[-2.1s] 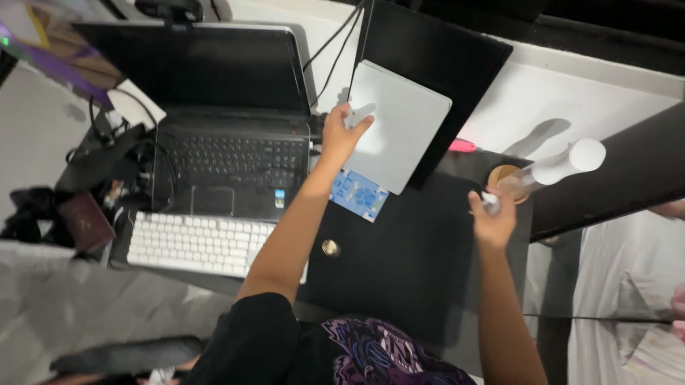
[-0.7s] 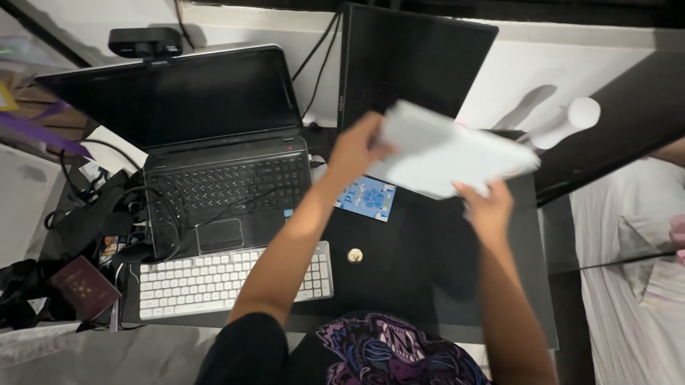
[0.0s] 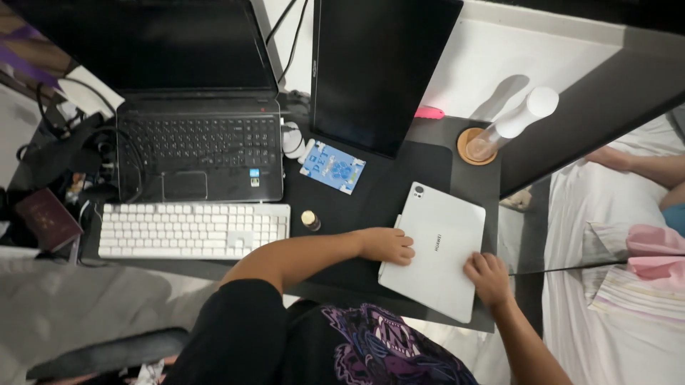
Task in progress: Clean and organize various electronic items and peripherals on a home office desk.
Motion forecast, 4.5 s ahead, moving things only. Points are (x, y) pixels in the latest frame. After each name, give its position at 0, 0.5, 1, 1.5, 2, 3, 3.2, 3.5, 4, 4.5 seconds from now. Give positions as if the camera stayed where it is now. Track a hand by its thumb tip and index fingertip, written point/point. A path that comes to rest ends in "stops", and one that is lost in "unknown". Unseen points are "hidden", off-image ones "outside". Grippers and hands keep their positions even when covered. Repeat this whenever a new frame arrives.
white tablet: (435, 251) (433, 248) (418, 243) stops
white cleaning wipe: hidden hidden hidden outside outside outside outside outside (334, 85) (309, 116)
black portable monitor: (375, 70) (375, 70) (375, 70) (376, 71) (391, 67) (379, 68) (376, 67) (388, 70) (392, 63) (392, 65)
left hand: (397, 256)/(401, 257) (399, 262)/(402, 263) (393, 246)/(405, 244) (306, 32)/(307, 33) (305, 30)/(318, 32) (300, 28)/(314, 39) (300, 30)/(313, 40) (300, 40)/(312, 39) (290, 38)/(319, 44) (276, 28)/(324, 45)
right hand: (471, 265)/(470, 262) (467, 258)/(459, 249) (463, 233)/(467, 217) outside outside (395, 5)/outside outside (326, 7)/outside (336, 92)/(325, 73) (314, 138)/(313, 109)

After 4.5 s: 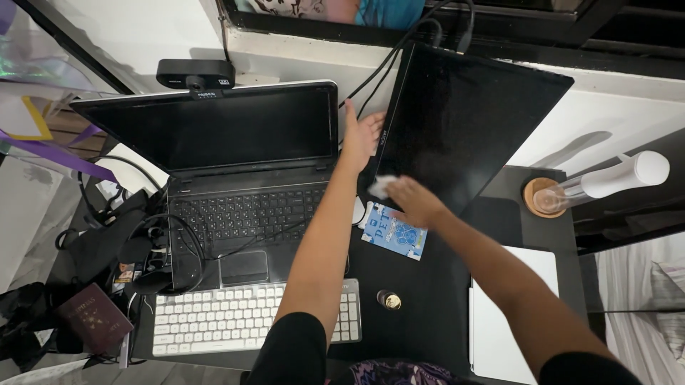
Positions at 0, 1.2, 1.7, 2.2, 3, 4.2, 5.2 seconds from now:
white cleaning wipe: (382, 186) (418, 202) (435, 204) (456, 203) (450, 50) (520, 98) (483, 220)
black portable monitor: (460, 126) (453, 127) (450, 128) (443, 129) (440, 129) (445, 123) (438, 120)
left hand: (347, 101)/(392, 111) (378, 103)/(391, 107) (377, 101)/(391, 106) (377, 101)/(391, 107) (375, 104)/(390, 107) (376, 100)/(390, 106) (370, 100)/(383, 104)
right hand: (388, 209)/(386, 179) (428, 223)/(421, 192) (440, 230)/(437, 199) (461, 220)/(460, 197) (413, 93)/(449, 50) (474, 119)/(475, 94) (467, 218)/(459, 212)

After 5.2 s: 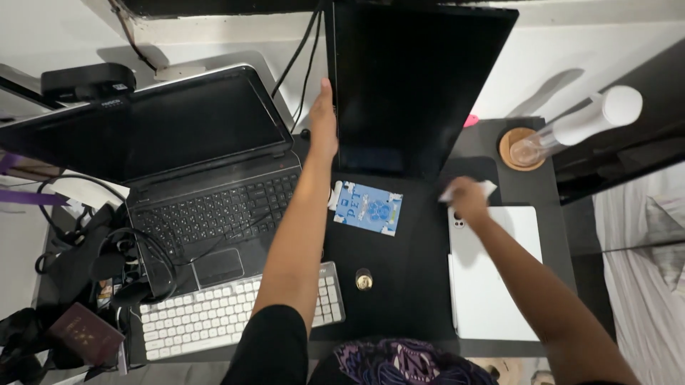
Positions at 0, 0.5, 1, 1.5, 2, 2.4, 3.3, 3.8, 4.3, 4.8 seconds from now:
white cleaning wipe: (471, 190) (439, 173) (461, 143) (457, 188) (507, 170) (554, 245) (443, 177) (442, 164) (441, 150) (418, 186)
black portable monitor: (407, 91) (401, 86) (390, 82) (330, 47) (209, 44) (230, 103) (210, 101) (235, 131) (240, 135) (285, 77)
pink lint roller: (471, 121) (471, 121) (471, 121) (471, 121) (454, 145) (504, 190) (529, 209) stops
left hand: (324, 83)/(342, 84) (325, 82)/(337, 79) (296, 63)/(310, 54) (226, 65)/(240, 48) (106, 155)/(116, 119) (120, 201)/(113, 130) (102, 237)/(75, 152) (234, 220)/(129, 206) (146, 210)/(94, 133) (267, 218)/(165, 142)
right hand: (454, 191)/(445, 185) (444, 130)/(448, 130) (465, 97)/(471, 91) (455, 184)/(457, 177) (460, 150)/(460, 128) (501, 205)/(517, 201) (445, 176)/(460, 163) (336, 177)/(341, 160) (446, 149)/(456, 129) (420, 187)/(434, 168)

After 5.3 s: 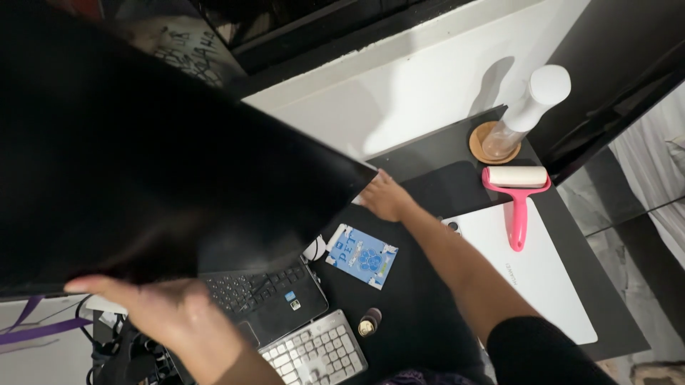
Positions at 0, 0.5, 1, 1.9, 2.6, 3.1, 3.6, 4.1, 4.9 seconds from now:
white cleaning wipe: (362, 197) (444, 131) (445, 163) (386, 210) (439, 220) (433, 215) (421, 149) (428, 143) (398, 207)
black portable monitor: (150, 166) (181, 140) (239, 119) (328, 117) (343, 132) (322, 118) (326, 112) (346, 112) (351, 142)
small white stick: (336, 236) (336, 236) (336, 236) (336, 236) hidden hidden hidden hidden (312, 210)
left hand: (117, 304)/(74, 247) (126, 250)/(157, 220) (181, 196)/(199, 175) (277, 151)/(283, 142) (290, 145)/(300, 143) (278, 131)/(294, 131) (281, 121)/(297, 122) (291, 122)/(308, 125) (337, 210)/(336, 200)
right hand: (363, 200)/(359, 185) (447, 135)/(446, 128) (429, 169)/(433, 157) (398, 219)/(390, 215) (448, 230)/(442, 224) (441, 221)/(436, 216) (421, 132)/(425, 122) (430, 107)/(423, 108) (407, 209)/(395, 198)

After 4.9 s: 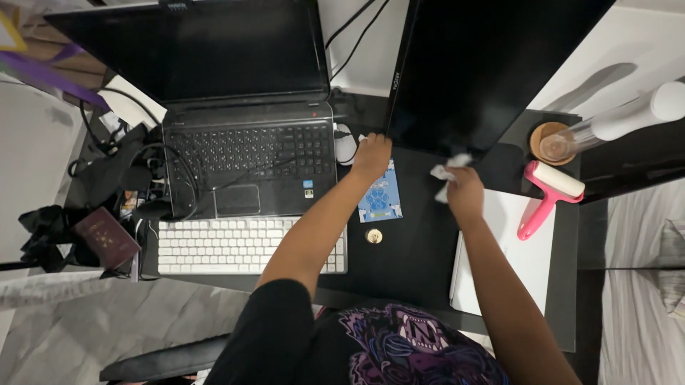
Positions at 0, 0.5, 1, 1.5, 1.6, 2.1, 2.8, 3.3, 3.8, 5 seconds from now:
white cleaning wipe: (446, 175) (400, 237) (413, 172) (423, 243) (414, 235) hidden hidden (415, 205) (529, 162) (374, 160)
blue PET packet: (379, 196) (371, 185) (372, 192) (372, 192) (372, 192) (375, 189) (381, 191) (400, 198) (507, 151) (496, 151)
small gold-capped bottle: (374, 236) (374, 236) (374, 236) (369, 241) (368, 242) (355, 296) (365, 288) (365, 287) (363, 283) (362, 279)
left hand: (384, 152)/(387, 141) (367, 184)/(372, 177) (352, 258)/(350, 245) (379, 253)/(356, 228) (381, 250)/(362, 232) (371, 300)/(354, 288) (379, 290)/(363, 277) (378, 291)/(363, 277) (377, 288)/(362, 274) (308, 262)/(307, 250)
right hand: (454, 181)/(449, 165) (415, 254)/(403, 230) (417, 189)/(415, 180) (423, 228)/(418, 234) (405, 223)/(405, 218) (372, 230)/(377, 223) (376, 223)/(414, 195) (405, 220)/(410, 206) (515, 171)/(527, 161) (379, 182)/(371, 161)

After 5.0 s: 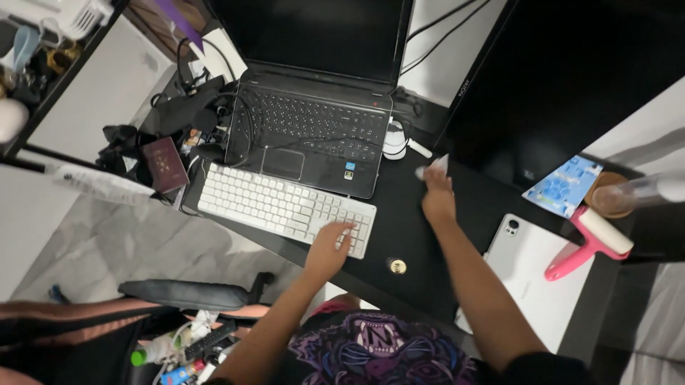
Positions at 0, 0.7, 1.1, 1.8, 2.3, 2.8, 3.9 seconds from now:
white cleaning wipe: (435, 168) (445, 290) (454, 302) (455, 291) (465, 306) (406, 280) (413, 244)
white computer mouse: (394, 141) (395, 143) (438, 164) (452, 200) stops
left hand: (350, 236)/(353, 225) (410, 154)/(411, 142) (444, 185)/(448, 175) (388, 182)/(385, 169) (355, 221)/(347, 216) (228, 342)/(217, 340) (252, 308)/(242, 304)
right hand: (433, 190)/(431, 168) (465, 291)/(456, 287) (473, 297)/(464, 293) (474, 288)/(463, 286) (482, 304)/(472, 303) (417, 265)/(406, 269) (431, 241)/(419, 240)

